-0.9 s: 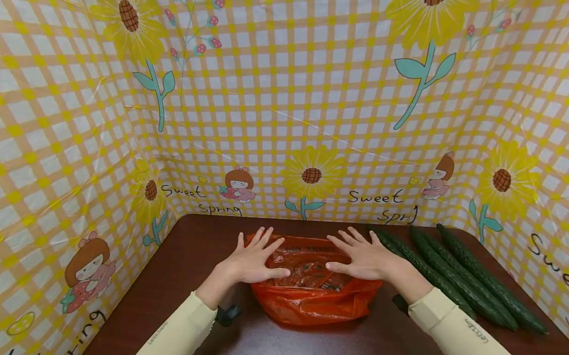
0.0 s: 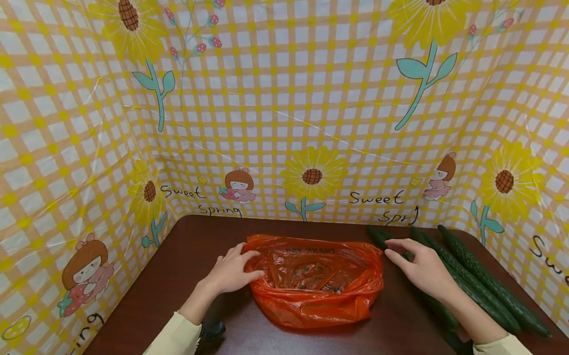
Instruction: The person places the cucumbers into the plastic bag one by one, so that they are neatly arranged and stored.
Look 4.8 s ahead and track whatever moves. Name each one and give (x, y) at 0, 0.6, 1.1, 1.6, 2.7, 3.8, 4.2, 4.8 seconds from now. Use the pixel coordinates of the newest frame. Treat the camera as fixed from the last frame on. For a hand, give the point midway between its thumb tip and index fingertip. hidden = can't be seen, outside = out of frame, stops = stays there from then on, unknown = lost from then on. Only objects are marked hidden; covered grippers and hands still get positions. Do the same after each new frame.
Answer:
long green cucumber: (410, 268) (410, 268) (410, 268) (410, 268) (409, 277) (403, 277) stops
left hand: (277, 261) (280, 269) (282, 270) stops
right hand: (398, 245) (422, 257) (432, 264) (437, 271) (432, 282) (426, 280) (424, 282) (423, 286)

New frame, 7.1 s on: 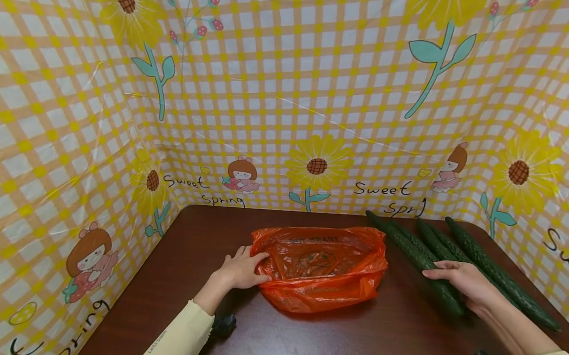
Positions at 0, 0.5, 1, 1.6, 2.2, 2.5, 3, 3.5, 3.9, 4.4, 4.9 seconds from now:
long green cucumber: hidden (424, 254) (414, 246) (400, 243) (363, 238) (342, 240) (328, 242) (323, 241) (323, 243) (323, 248) (322, 249)

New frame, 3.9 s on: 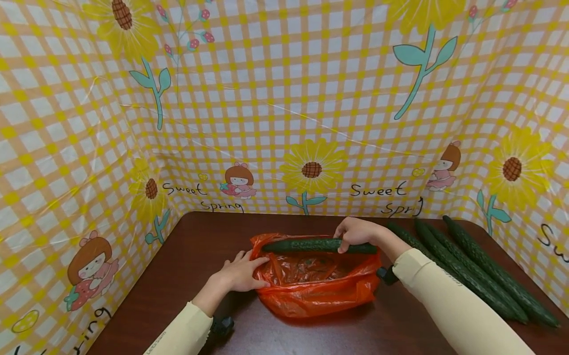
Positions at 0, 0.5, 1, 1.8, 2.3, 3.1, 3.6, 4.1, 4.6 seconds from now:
long green cucumber: (320, 245) (320, 250) (320, 251) (322, 253) (325, 254) (327, 255) (328, 253) (323, 252) (319, 249)
right hand: (349, 245) (353, 250) (361, 252) (380, 260) (383, 263) (391, 266) (389, 261) (376, 258) (369, 254)

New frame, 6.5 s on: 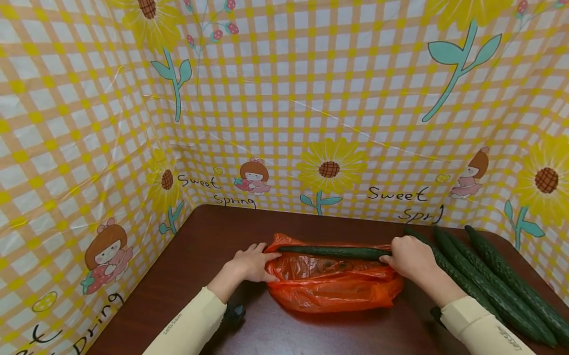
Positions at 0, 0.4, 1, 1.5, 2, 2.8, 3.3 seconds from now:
right hand: (401, 260) (403, 265) (382, 263) (359, 260) stops

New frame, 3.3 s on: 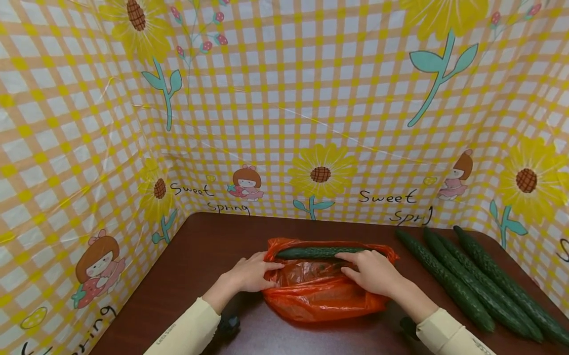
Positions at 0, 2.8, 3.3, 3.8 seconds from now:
right hand: (352, 261) (473, 283) unknown

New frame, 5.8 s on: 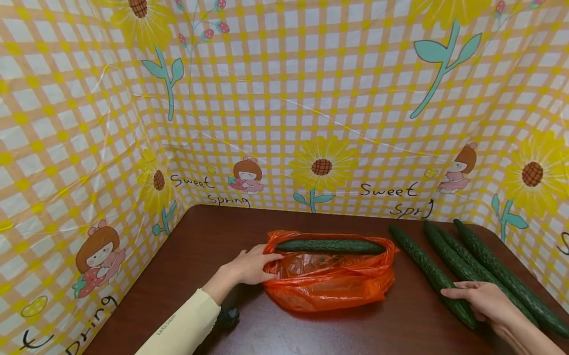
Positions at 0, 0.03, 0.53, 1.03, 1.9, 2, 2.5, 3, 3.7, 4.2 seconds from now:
long green cucumber: (435, 275) (434, 275) (436, 276) (434, 273) (427, 260) (425, 258) (411, 252) (390, 248) (354, 249) (340, 251)
right hand: (458, 287) (458, 287) (459, 284) (460, 281) (455, 279) (454, 274) (442, 259) (421, 254) (403, 257) (385, 256)

